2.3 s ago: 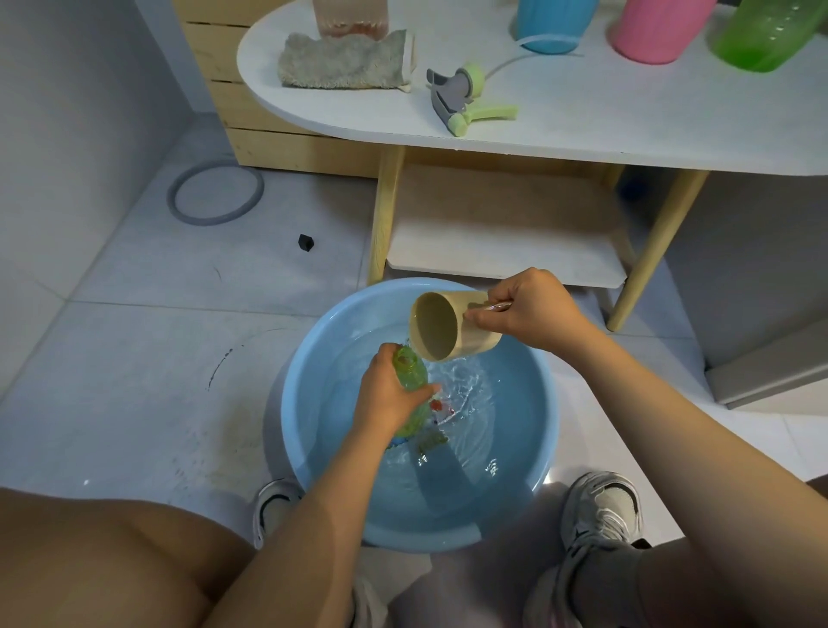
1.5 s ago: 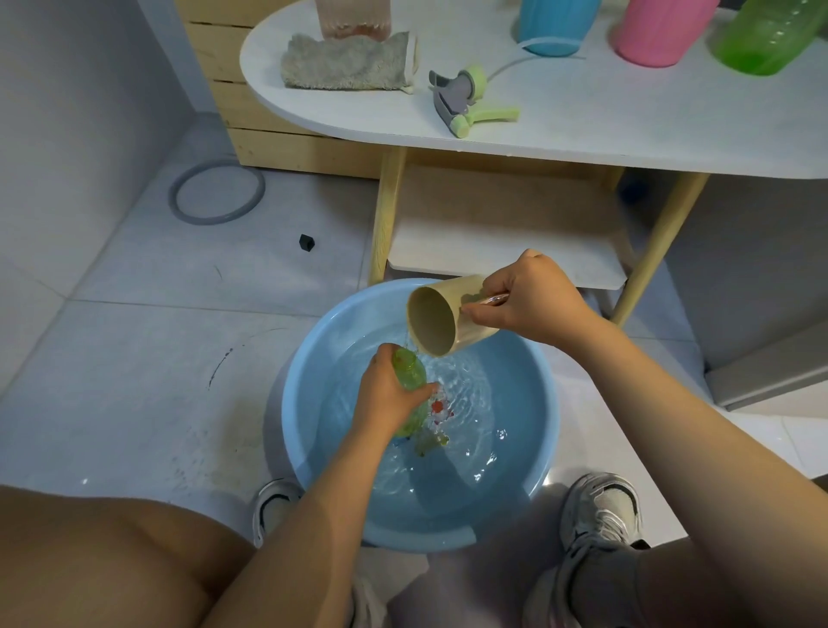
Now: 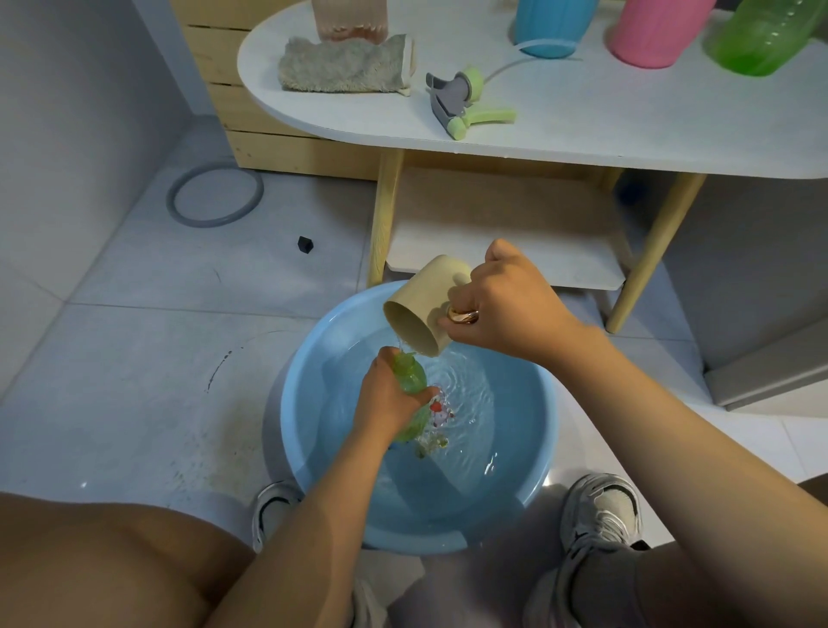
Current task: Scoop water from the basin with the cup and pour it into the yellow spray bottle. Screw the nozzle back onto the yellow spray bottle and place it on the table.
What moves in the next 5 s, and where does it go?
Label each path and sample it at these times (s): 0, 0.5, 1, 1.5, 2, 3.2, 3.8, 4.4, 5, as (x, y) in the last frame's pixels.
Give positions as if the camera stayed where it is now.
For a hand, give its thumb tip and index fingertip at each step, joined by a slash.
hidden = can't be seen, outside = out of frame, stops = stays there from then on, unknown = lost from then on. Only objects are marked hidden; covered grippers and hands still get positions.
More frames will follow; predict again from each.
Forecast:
beige cup with ring handle: (427, 304) (433, 306) (472, 343) (460, 348) (468, 300) (608, 62) stops
yellow translucent spray bottle: (410, 394) (410, 394) (404, 397) (397, 397) (407, 352) (446, 200) (461, 149) (502, 147) (536, 140)
left hand: (440, 385)/(402, 357) (439, 385)/(402, 356) (432, 388)/(399, 362) (425, 386)/(390, 364) (440, 339)/(403, 302) (505, 175)/(462, 117) (528, 121)/(487, 57) outside (483, 109)/(463, 84)
right hand: (443, 301)/(475, 322) (454, 304)/(490, 319) (480, 328)/(509, 345) (483, 401)/(485, 395) (507, 292)/(533, 314) (673, 32)/(682, 30) (425, 233)/(456, 121) (464, 197)/(499, 108) (496, 184)/(544, 110)

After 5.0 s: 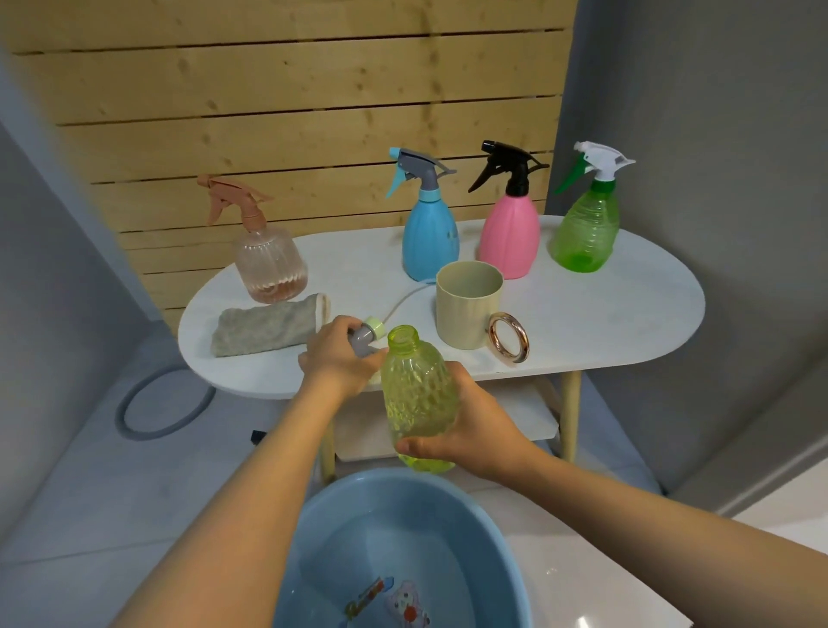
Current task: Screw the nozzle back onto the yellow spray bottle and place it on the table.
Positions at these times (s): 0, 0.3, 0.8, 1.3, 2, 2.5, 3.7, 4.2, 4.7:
yellow translucent spray bottle: (419, 399) (428, 400) (401, 362) (385, 320) (380, 316) (381, 316) (375, 319) stops
grey and pale yellow spray nozzle: (362, 338) (353, 351) (183, 254) (143, 197) (114, 160) (58, 143) (361, 227) (375, 206) (381, 220)
left hand: (383, 350)/(366, 330) (357, 352)/(350, 330) (208, 241)/(180, 227) (156, 176)/(136, 131) (109, 124)/(95, 74) (32, 97)/(22, 51) (365, 222)/(396, 229) (377, 217)/(382, 207) (395, 258)/(386, 237)
right hand: (393, 444)/(421, 371) (405, 444)/(432, 372) (374, 404)/(406, 340) (355, 351)/(391, 298) (349, 345)/(388, 292) (347, 345)/(389, 291) (345, 349)/(383, 294) stops

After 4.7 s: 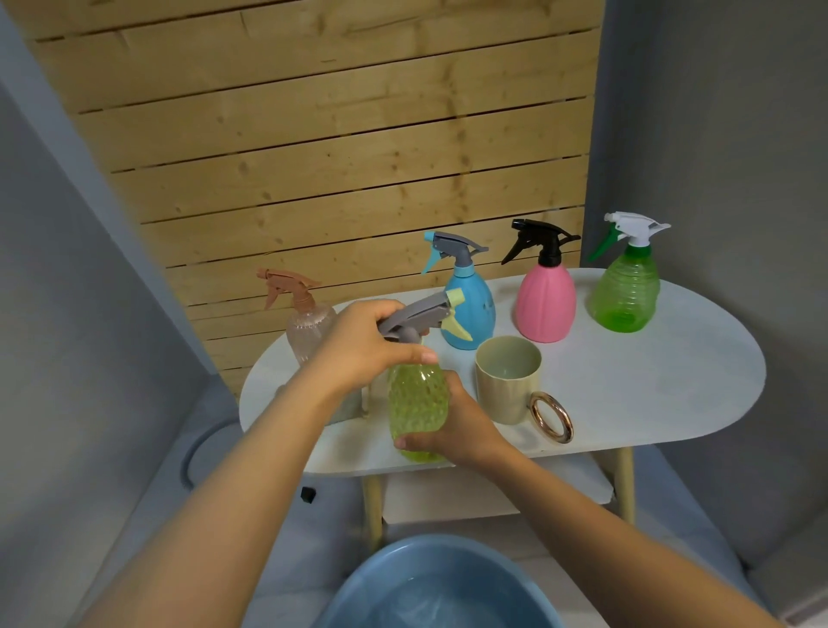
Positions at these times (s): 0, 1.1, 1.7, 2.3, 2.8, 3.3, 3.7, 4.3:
yellow translucent spray bottle: (418, 403) (418, 402) (416, 402) (419, 404) (415, 402) (413, 380) (401, 323) (398, 318)
grey and pale yellow spray nozzle: (420, 319) (415, 323) (411, 324) (407, 323) (409, 321) (417, 300) (393, 260) (381, 255)
left hand: (436, 357)/(426, 335) (429, 350)/(411, 334) (405, 350)/(407, 325) (433, 350)/(406, 329) (419, 352)/(418, 352) (368, 348)/(380, 361) (367, 362)/(379, 324) (369, 342)/(378, 310)
right hand: (394, 438)/(423, 376) (394, 439)/(419, 376) (390, 437)/(415, 373) (392, 438)/(418, 375) (405, 438)/(407, 387) (385, 394)/(417, 358) (371, 325)/(421, 312) (380, 308)/(420, 287)

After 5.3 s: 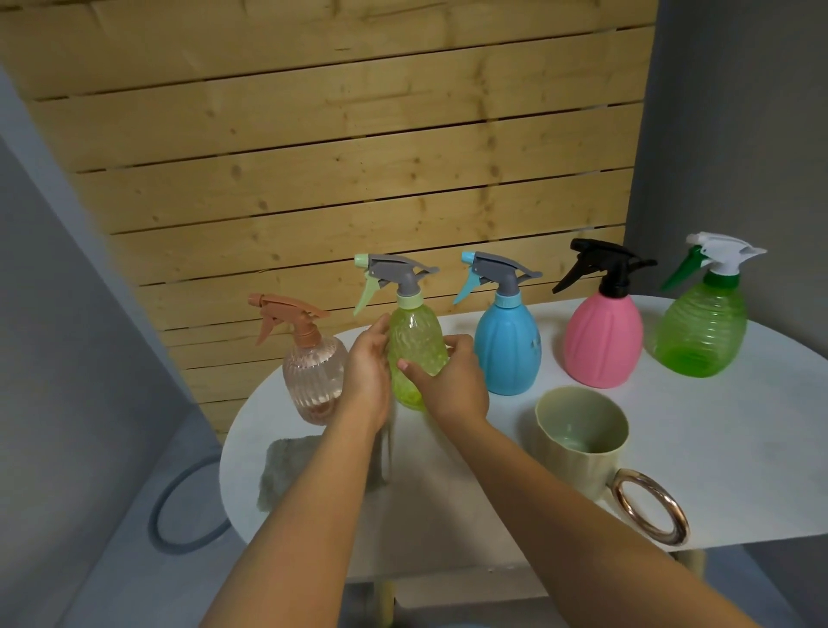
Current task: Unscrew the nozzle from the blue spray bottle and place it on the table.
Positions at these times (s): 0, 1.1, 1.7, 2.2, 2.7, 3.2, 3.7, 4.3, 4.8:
blue spray bottle: (507, 347) (503, 314) outside outside outside outside outside outside outside
grey and blue spray nozzle: (497, 272) (508, 218) (423, 482) outside outside outside (430, 612) (298, 608) (425, 501)
left hand: (386, 336)/(403, 311) (497, 316)/(500, 254) (409, 592)/(398, 578) outside outside outside outside/(414, 613) (284, 612)/(287, 606) (409, 529)/(415, 519)
right hand: (401, 358)/(444, 339) (507, 304)/(527, 262) outside/(543, 507) outside outside outside/(484, 626) outside/(508, 598) outside/(583, 561) outside/(567, 554)

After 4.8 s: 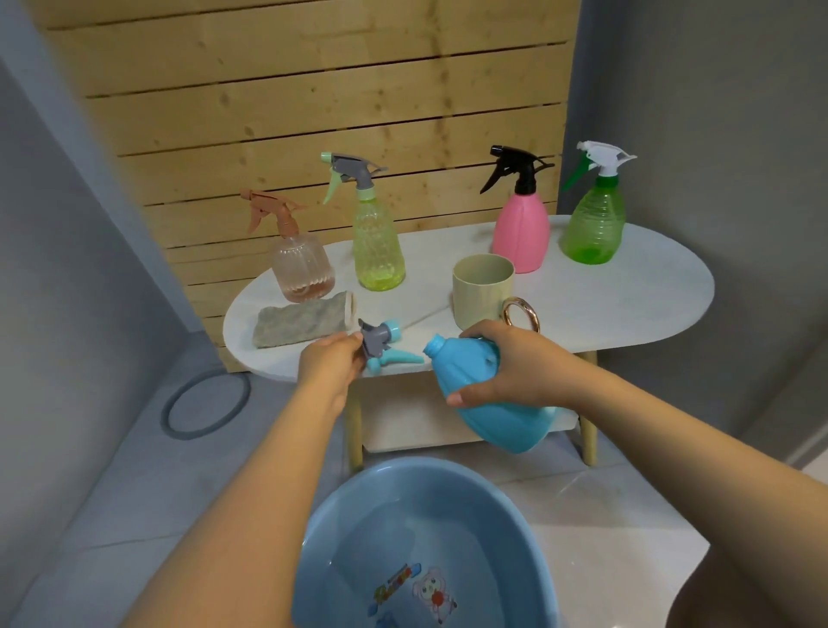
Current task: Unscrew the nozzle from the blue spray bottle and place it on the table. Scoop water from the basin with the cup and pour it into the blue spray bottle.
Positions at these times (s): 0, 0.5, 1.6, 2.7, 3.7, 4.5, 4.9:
beige cup with ring handle: (481, 289) (481, 289) (483, 293) (430, 524) (425, 564) (425, 577) (429, 558)
blue spray bottle: (489, 392) (490, 372) (406, 355) (354, 565) (369, 603) (357, 594) (362, 591)
grey and blue spray nozzle: (380, 343) (403, 335) (411, 328) stops
left hand: (361, 339)/(368, 337) (400, 333)/(396, 299) (432, 359)/(390, 309) (383, 552)/(333, 523) (394, 617)/(349, 573) (387, 605)/(334, 567) (393, 606)/(339, 558)
right hand: (446, 396)/(457, 331) (453, 359)/(473, 311) (511, 297)/(508, 322) (438, 493)/(469, 511) (427, 540)/(456, 553) (427, 556)/(456, 562) (443, 538)/(472, 554)

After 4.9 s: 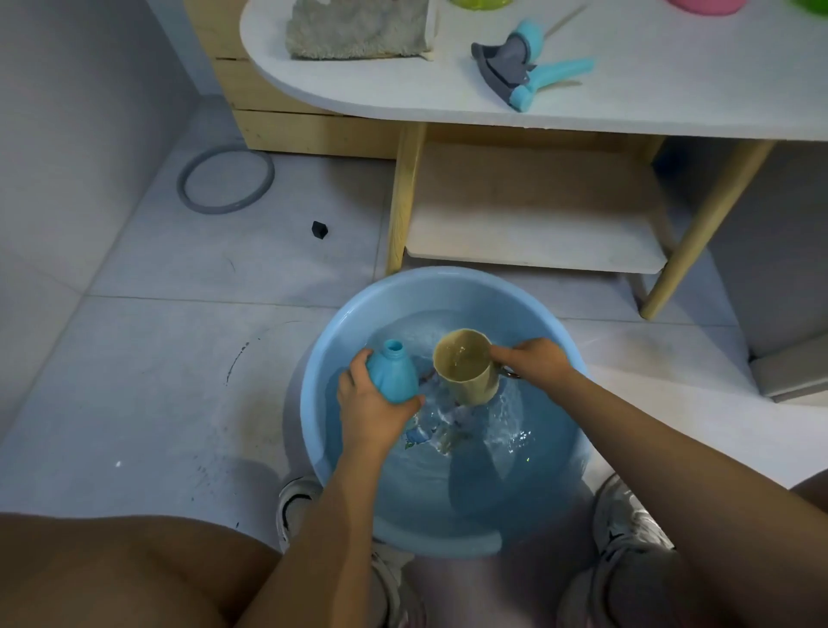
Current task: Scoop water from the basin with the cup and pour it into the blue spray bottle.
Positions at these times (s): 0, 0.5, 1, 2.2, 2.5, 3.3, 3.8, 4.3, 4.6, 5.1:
beige cup with ring handle: (466, 365) (479, 321) (469, 315) (467, 308) (466, 304) (465, 297) (460, 296) (455, 294) stops
blue spray bottle: (393, 379) (416, 379) (422, 376) (421, 374) (422, 374) stops
left hand: (423, 398)/(371, 347) (446, 396)/(396, 340) (452, 393)/(404, 335) (451, 389)/(401, 334) (452, 389)/(402, 333) (453, 392)/(405, 335) stops
right hand: (484, 350)/(514, 369) (503, 300)/(549, 324) (486, 294)/(535, 321) (478, 290)/(520, 304) (483, 288)/(520, 304) (471, 293)/(508, 299) (464, 294)/(505, 298) (459, 298)/(502, 296) (460, 298)/(502, 295) (455, 303)/(495, 299)

